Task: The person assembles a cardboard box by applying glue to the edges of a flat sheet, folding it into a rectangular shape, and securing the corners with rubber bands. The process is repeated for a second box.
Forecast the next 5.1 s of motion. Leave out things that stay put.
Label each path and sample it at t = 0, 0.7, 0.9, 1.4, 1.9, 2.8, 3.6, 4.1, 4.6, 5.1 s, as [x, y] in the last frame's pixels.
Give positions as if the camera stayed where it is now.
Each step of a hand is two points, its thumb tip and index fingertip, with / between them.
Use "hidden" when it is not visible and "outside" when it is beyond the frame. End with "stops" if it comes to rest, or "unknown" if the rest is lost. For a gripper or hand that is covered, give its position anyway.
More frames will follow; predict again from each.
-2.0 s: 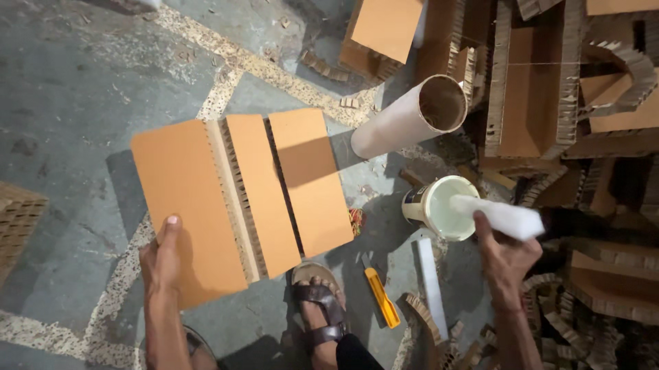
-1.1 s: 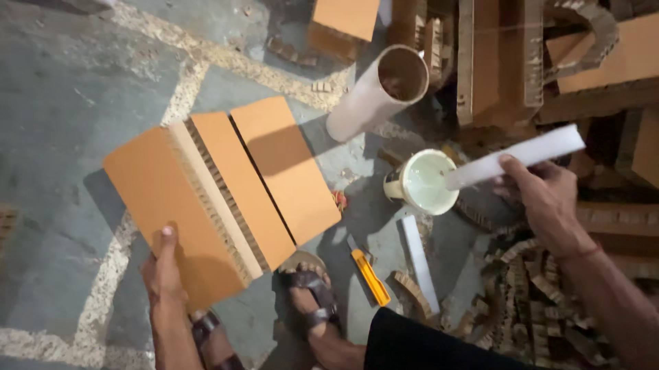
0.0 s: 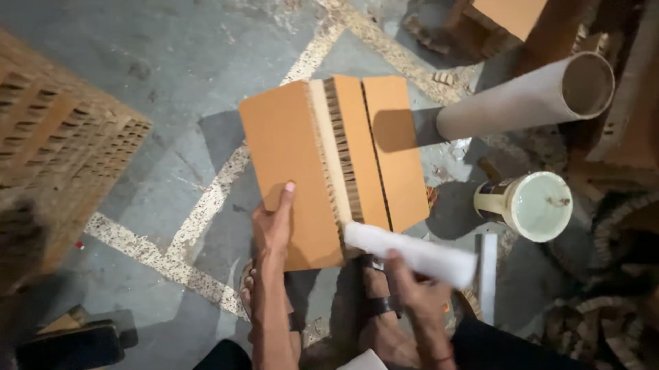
grooved honeycomb cardboard sheet: [335, 170] [332, 183] [323, 179] [333, 187] [329, 185] [337, 189] [339, 188] [328, 190] [326, 187] [322, 186]
white foam strip: [410, 253] [390, 180] [374, 95] [385, 214] [371, 196] [369, 226] [384, 270] [386, 240] [395, 285] [385, 305]
left hand: [289, 187]/[287, 188] [295, 195]/[297, 199] [295, 192]/[295, 197] [292, 201]/[293, 206] [286, 202]/[288, 207] [292, 206]/[293, 211] [295, 206]/[302, 208] [288, 205]/[303, 220] [280, 206]/[297, 213] [273, 207]/[287, 204]
right hand: [401, 260]/[407, 248] [348, 173]/[356, 167] [349, 103]/[350, 99] [365, 221]/[376, 206] [358, 212]/[364, 186] [361, 237]/[362, 217] [365, 276]/[374, 269] [360, 242]/[367, 237] [366, 290]/[369, 284] [360, 305]/[362, 297]

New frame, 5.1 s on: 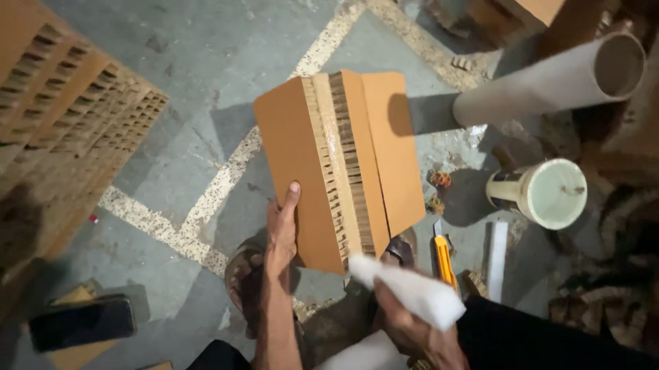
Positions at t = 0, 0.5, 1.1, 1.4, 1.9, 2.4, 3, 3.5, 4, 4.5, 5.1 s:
grooved honeycomb cardboard sheet: [343, 168] [345, 168] [330, 177] [338, 169] [325, 160] [322, 159] [322, 161] [343, 167] stops
white foam strip: [407, 289] [415, 285] [360, 46] [375, 201] [649, 268] [595, 207] [601, 239] [558, 229] [418, 218] [418, 162] [425, 149]
left hand: [293, 186]/[305, 185] [296, 185]/[304, 188] [289, 186]/[303, 194] [289, 185]/[298, 194] [275, 168]/[261, 170] [273, 175]/[240, 178] [340, 98]/[325, 82] [347, 108]/[346, 89] [346, 121]/[355, 101] [342, 124]/[353, 105] [340, 124]/[353, 103]
right hand: [381, 288]/[383, 280] [379, 275]/[378, 265] [337, 61]/[345, 57] [356, 209]/[366, 199] [596, 238]/[608, 239] [558, 203]/[586, 200] [593, 232]/[581, 237] [559, 232]/[543, 220] [394, 191]/[404, 183] [388, 144]/[391, 136] [409, 130]/[415, 130]

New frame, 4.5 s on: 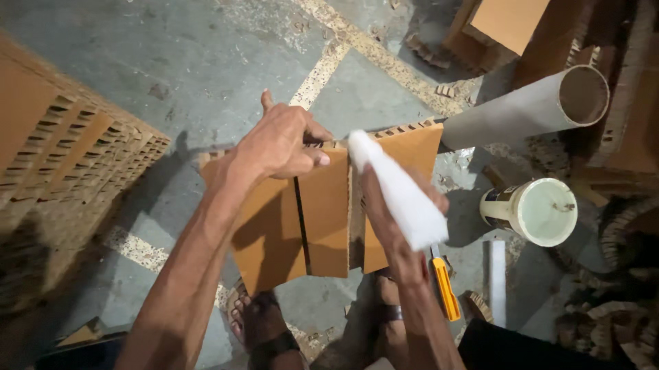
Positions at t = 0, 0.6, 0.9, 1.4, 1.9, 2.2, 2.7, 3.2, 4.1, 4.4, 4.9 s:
white foam strip: [397, 189] [388, 185] [381, 259] [373, 253] [384, 243] [394, 254] [375, 274] [378, 212] [425, 231] [425, 239] [367, 147]
left hand: [319, 161]/[329, 142] [316, 162]/[328, 141] [318, 163]/[329, 142] [316, 166]/[330, 144] [318, 159]/[329, 138] [317, 152]/[329, 136] [313, 141]/[322, 129] [311, 136]/[319, 126] [331, 264]/[337, 271] [331, 252]/[334, 249] [332, 259]/[342, 249]
right hand: [367, 174]/[370, 166] [371, 168]/[377, 168] [360, 248]/[366, 242] [361, 243]/[366, 239] [365, 243]/[373, 233] [372, 262]/[378, 253] [363, 285]/[371, 283] [356, 214]/[362, 209] [404, 226]/[404, 225] [401, 232]/[400, 231] [346, 161]/[358, 150]

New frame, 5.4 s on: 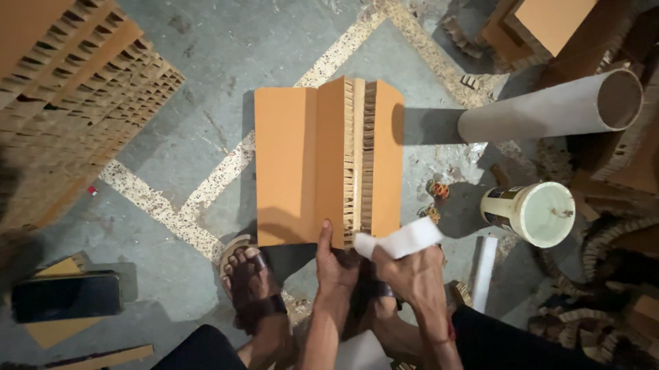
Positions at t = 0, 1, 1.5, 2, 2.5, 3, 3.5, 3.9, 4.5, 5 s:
grooved honeycomb cardboard sheet: [329, 164] [339, 163] [336, 160] [329, 150] [294, 129] [315, 135] stops
white foam strip: [399, 241] [414, 231] [414, 232] [438, 261] [626, 250] [620, 234] [604, 245] [418, 220] [390, 215] [381, 167]
left hand: [327, 224]/[337, 215] [337, 222]/[349, 213] [337, 220]/[350, 212] [330, 214]/[337, 210] [347, 207]/[343, 210] [327, 186]/[317, 158] [334, 193]/[327, 158] [341, 189]/[325, 137] [331, 174]/[327, 138] [336, 169]/[327, 140]
right hand: [374, 244]/[379, 242] [389, 243]/[395, 230] [392, 244]/[394, 227] [407, 265]/[420, 259] [597, 232]/[635, 234] [593, 224]/[605, 234] [586, 244]/[572, 252] [403, 221]/[411, 212] [372, 206]/[376, 194] [362, 155]/[372, 148]

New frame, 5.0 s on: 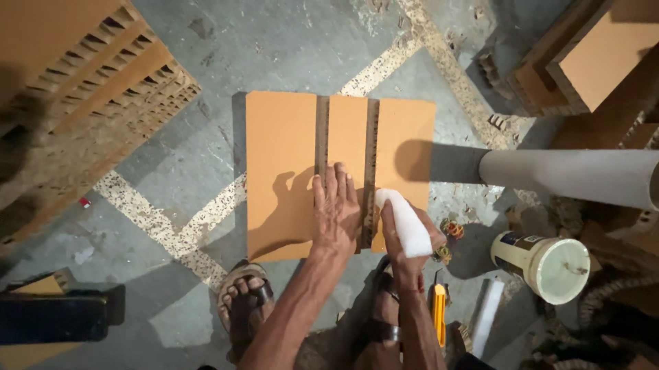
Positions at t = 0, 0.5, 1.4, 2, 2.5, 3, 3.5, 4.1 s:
white foam strip: [406, 222] [408, 154] [412, 84] [402, 158] [412, 81] [400, 205] [400, 184] [425, 193]
right hand: [387, 205]/[398, 199] [393, 141]/[401, 140] [392, 90]/[416, 81] [385, 181]/[398, 159] [393, 91]/[406, 81] [387, 222]/[404, 216] [377, 187]/[391, 187] [396, 196]/[410, 191]

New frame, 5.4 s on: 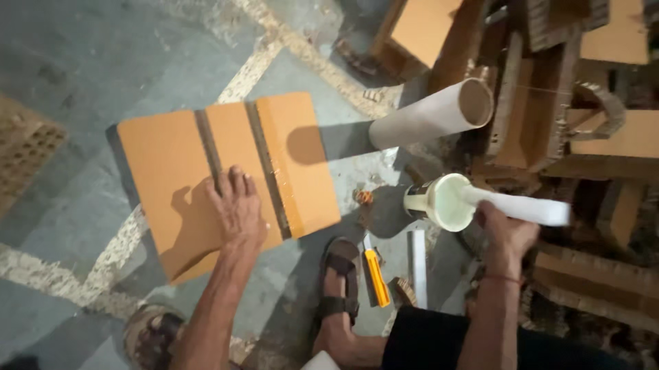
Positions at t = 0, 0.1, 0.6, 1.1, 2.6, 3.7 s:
white foam strip: [515, 207] [505, 203] [497, 200] [496, 213] [242, 279] [211, 169]
left hand: [260, 219]/[242, 174] [260, 222]/[244, 175] [264, 225]/[243, 174] [212, 206]/[156, 178] [197, 244]/[169, 196] [193, 232]/[164, 189]
right hand: [486, 197]/[500, 197] [476, 201]/[481, 204] [469, 200]/[485, 206] [480, 215]/[478, 222] [220, 279]/[225, 270] [185, 171]/[200, 164]

